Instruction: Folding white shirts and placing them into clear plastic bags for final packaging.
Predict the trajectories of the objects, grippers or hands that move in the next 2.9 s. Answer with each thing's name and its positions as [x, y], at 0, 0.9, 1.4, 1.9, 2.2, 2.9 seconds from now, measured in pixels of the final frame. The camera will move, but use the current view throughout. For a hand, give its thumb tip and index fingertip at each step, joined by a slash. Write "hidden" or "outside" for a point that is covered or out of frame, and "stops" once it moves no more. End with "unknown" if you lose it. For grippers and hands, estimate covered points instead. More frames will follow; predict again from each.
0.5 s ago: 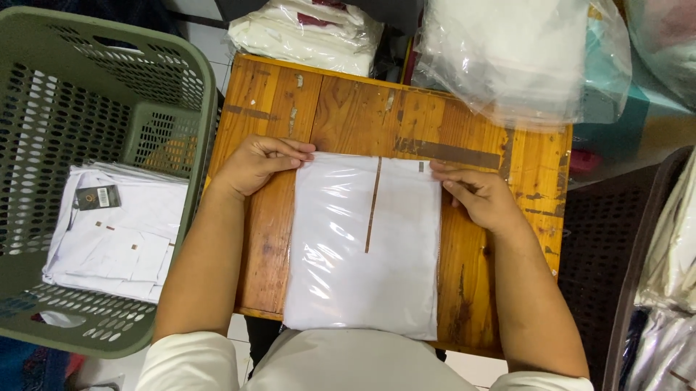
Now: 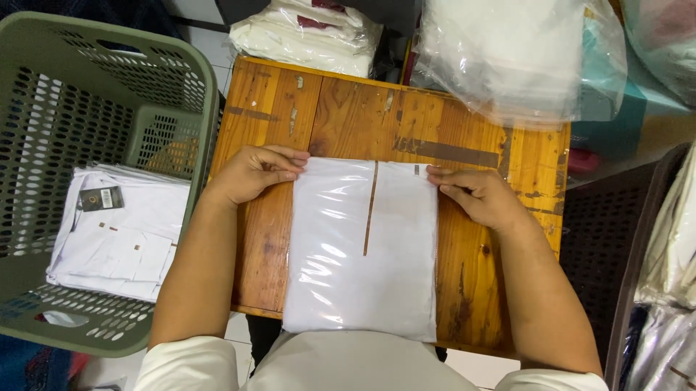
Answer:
left hand: [295, 179]/[299, 169] [298, 177]/[299, 181] [295, 186]/[301, 182] [330, 186]/[337, 144] [373, 216]/[378, 175] [353, 223]/[361, 196]
right hand: [440, 185]/[431, 182] [441, 191]/[430, 186] [439, 215]/[432, 184] [427, 202]/[442, 148] [370, 225]/[378, 173] [386, 244]/[393, 203]

